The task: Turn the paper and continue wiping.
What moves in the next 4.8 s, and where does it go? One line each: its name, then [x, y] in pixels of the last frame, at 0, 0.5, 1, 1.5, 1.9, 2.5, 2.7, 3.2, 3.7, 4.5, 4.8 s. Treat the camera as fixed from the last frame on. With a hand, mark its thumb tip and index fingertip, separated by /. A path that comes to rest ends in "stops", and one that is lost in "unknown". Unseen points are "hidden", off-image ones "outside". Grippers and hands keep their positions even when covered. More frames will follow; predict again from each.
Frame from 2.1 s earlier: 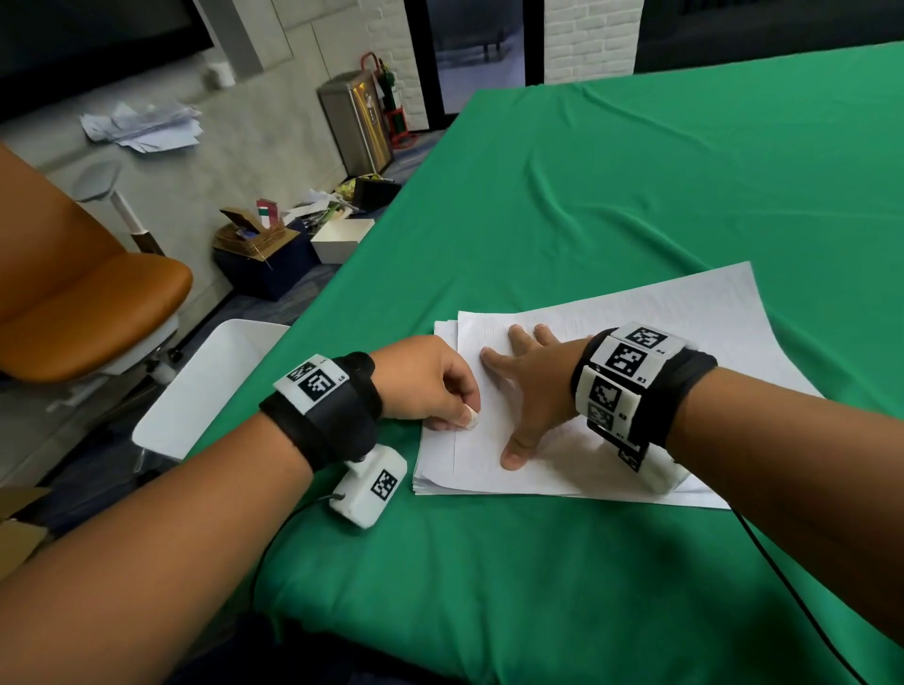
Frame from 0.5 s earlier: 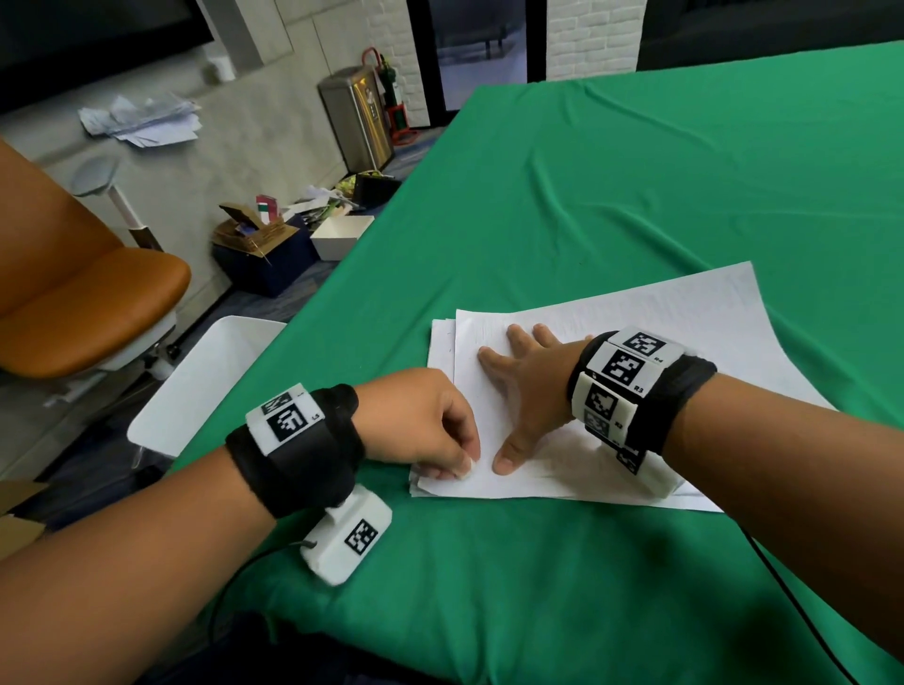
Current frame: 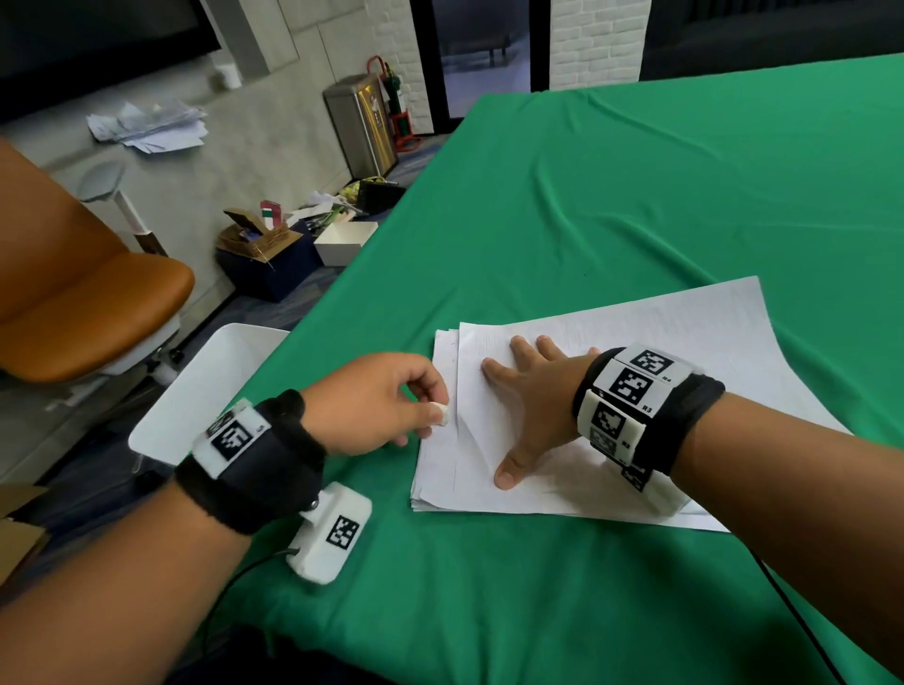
small white eraser: [439, 414] [449, 544] [438, 540] [433, 547] [436, 546] [437, 540] [435, 531] [428, 411] [462, 477] [441, 414] [454, 414]
stack of white paper sheets: [616, 415] [612, 412] [584, 417] [584, 417] [584, 417] [584, 417] [598, 418] [591, 424] [595, 419] stops
left hand: [444, 413]/[441, 409] [450, 532]/[452, 534] [443, 539]/[441, 532] [436, 546]/[439, 534] [434, 548]/[437, 536] [437, 536]/[444, 525] [442, 526]/[442, 522] [426, 415]/[424, 405] [457, 478]/[463, 470] [435, 419]/[441, 403] [451, 417]/[449, 409]
right hand: [500, 486]/[490, 359] [481, 442]/[484, 359] [467, 299]/[471, 303] [437, 300]/[433, 300] [468, 298]/[464, 293] [503, 385]/[509, 348] [527, 474]/[519, 376] [477, 484]/[501, 361] [491, 496]/[487, 358] [489, 488]/[481, 369] [490, 490]/[490, 351]

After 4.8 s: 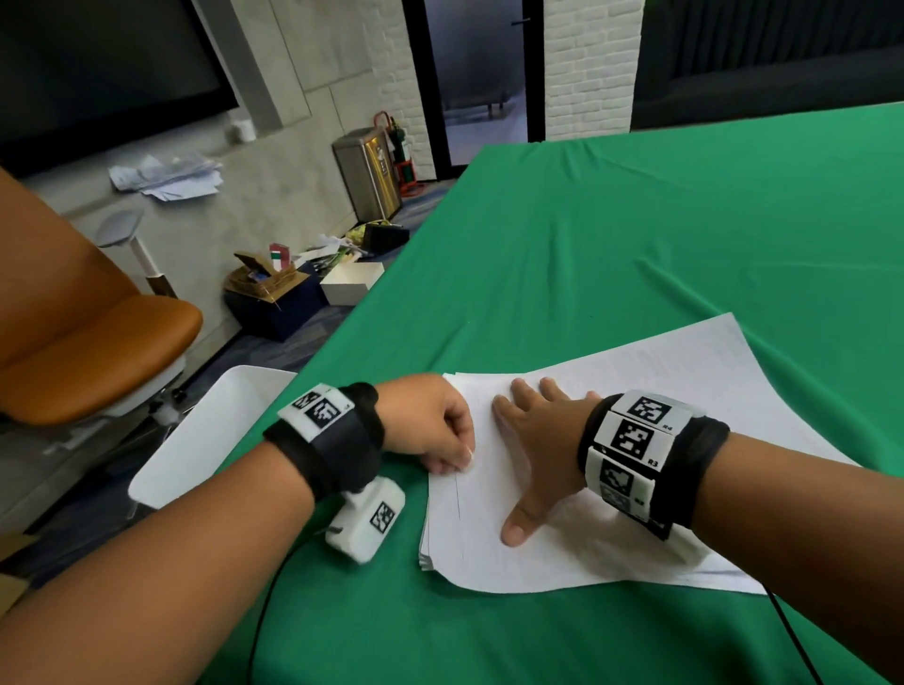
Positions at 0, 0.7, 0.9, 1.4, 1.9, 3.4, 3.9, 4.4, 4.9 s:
small white eraser: [468, 459] [473, 438] [446, 357] hidden hidden hidden [477, 368] [467, 396] hidden
left hand: [464, 463]/[462, 454] [472, 443]/[482, 447] [447, 360]/[453, 356] [460, 395]/[459, 396] [462, 388]/[467, 386] [463, 384]/[464, 385] [476, 374]/[478, 374] [464, 403]/[461, 391] [465, 398]/[460, 393]
right hand: [508, 543]/[503, 393] [507, 544]/[501, 394] [506, 540]/[498, 391] [503, 502]/[477, 384] [502, 503]/[476, 380] [503, 505]/[483, 380] [499, 504]/[511, 368] [502, 504]/[486, 383] [502, 503]/[483, 379]

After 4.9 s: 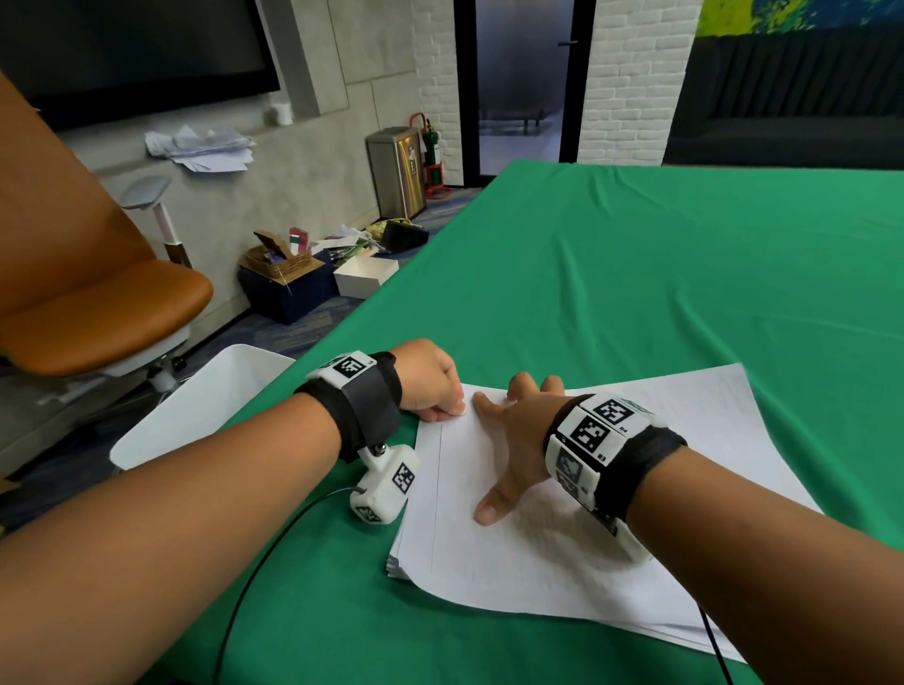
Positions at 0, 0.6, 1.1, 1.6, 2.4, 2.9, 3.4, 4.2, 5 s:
small white eraser: hidden hidden [461, 406] [464, 406] [470, 422] [470, 438] [472, 429] [460, 444] [474, 502]
left hand: [459, 409]/[454, 403] [456, 419]/[451, 412] [460, 407]/[456, 404] [460, 409]/[455, 406] [463, 430]/[463, 423] [466, 444]/[465, 434] [465, 432]/[468, 428] [451, 448]/[451, 441] [468, 506]/[470, 491]
right hand: [480, 522]/[479, 393] [477, 524]/[477, 393] [478, 526]/[485, 402] [481, 523]/[487, 401] [484, 530]/[496, 417] [492, 555]/[496, 403] stops

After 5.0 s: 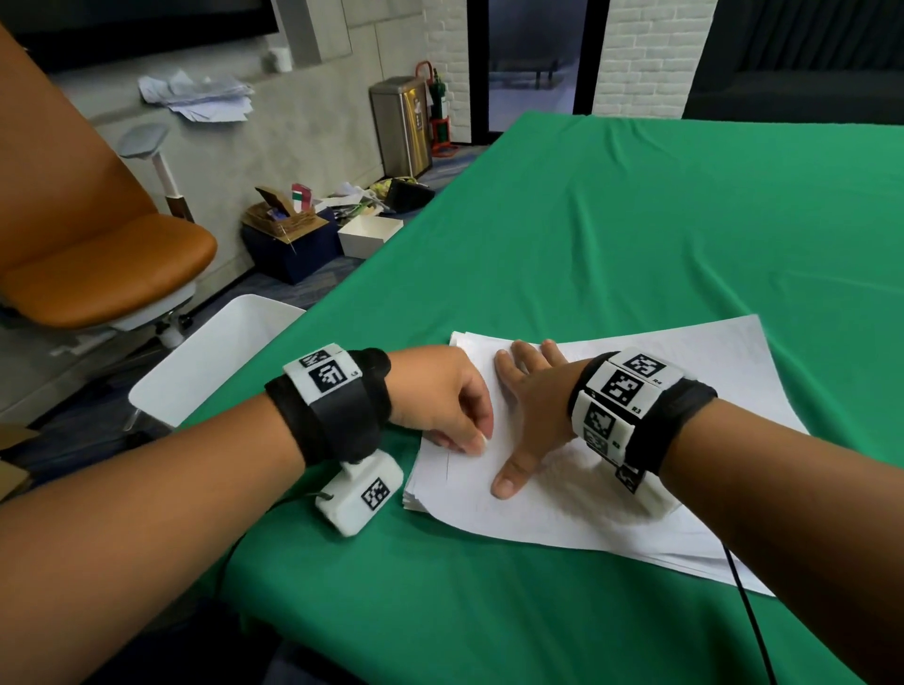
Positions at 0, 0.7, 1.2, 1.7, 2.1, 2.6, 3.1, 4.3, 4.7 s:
small white eraser: [483, 443] [482, 411] [483, 424] [486, 452] [487, 439] [479, 477] [481, 447] [422, 506] [434, 523]
left hand: [477, 447]/[479, 434] [479, 411]/[474, 401] [479, 424]/[481, 418] [480, 452]/[484, 446] [483, 443]/[486, 438] [475, 470]/[473, 463] [480, 446]/[480, 440] [430, 497]/[446, 504] [405, 546]/[422, 549]
right hand: [500, 494]/[507, 349] [492, 473]/[504, 342] [515, 491]/[504, 352] [513, 499]/[502, 353] [515, 502]/[499, 354] [518, 501]/[500, 354] [515, 502]/[498, 354] [509, 498]/[498, 348] [494, 456]/[510, 382]

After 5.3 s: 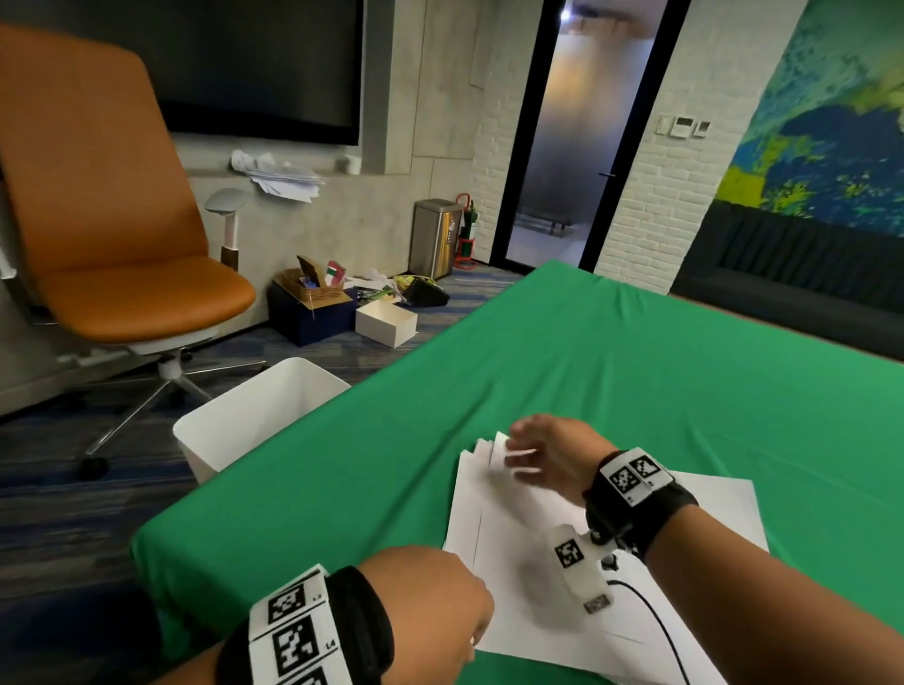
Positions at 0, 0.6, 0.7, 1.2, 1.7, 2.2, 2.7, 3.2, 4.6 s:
small white eraser: [472, 648] [469, 640] [468, 639] [466, 622] [449, 513] [463, 505] [493, 473] [483, 463] [483, 486]
stack of white paper sheets: [607, 565] [607, 565] [607, 565] [626, 574] [623, 568] stops
left hand: [458, 631]/[461, 623] [461, 636]/[464, 634] [461, 637]/[463, 638] [470, 627]/[481, 631] [453, 516]/[466, 506] [462, 515]/[466, 495] [494, 475]/[492, 472] [482, 461]/[479, 466] [482, 485]/[484, 480]
right hand: [520, 444]/[514, 439] [500, 478]/[490, 489] [514, 470]/[503, 477] [560, 534]/[551, 471] [544, 577]/[526, 484] [543, 587]/[533, 519] [534, 605]/[519, 497] [531, 605]/[519, 502] [528, 604]/[548, 488]

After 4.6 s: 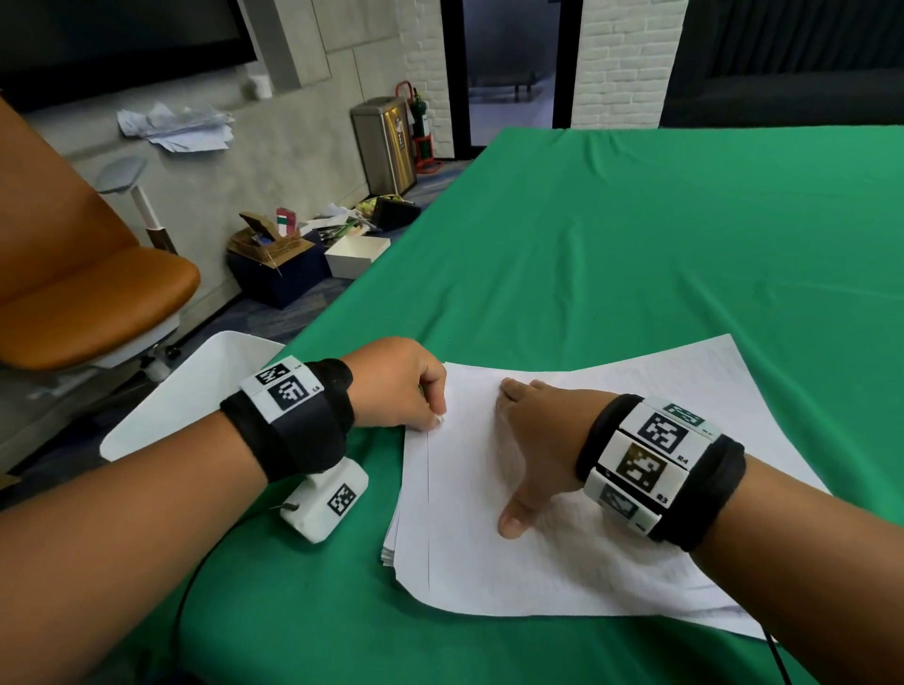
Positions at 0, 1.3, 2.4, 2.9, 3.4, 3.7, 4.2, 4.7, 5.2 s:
small white eraser: [436, 419] [462, 403] [460, 387] [458, 390] [457, 402] [457, 396] [464, 423] [469, 413] [467, 413]
left hand: [436, 419]/[436, 412] [463, 408]/[469, 405] [460, 391]/[455, 387] [456, 396]/[455, 392] [456, 404]/[453, 401] [456, 401]/[453, 397] [463, 426]/[460, 419] [464, 413]/[460, 409] [463, 417]/[461, 409]
right hand: [501, 538]/[516, 398] [500, 540]/[515, 404] [505, 532]/[481, 387] [504, 532]/[480, 388] [502, 529]/[482, 389] [502, 531]/[482, 390] [506, 531]/[483, 391] [504, 532]/[491, 393] [504, 532]/[492, 391]

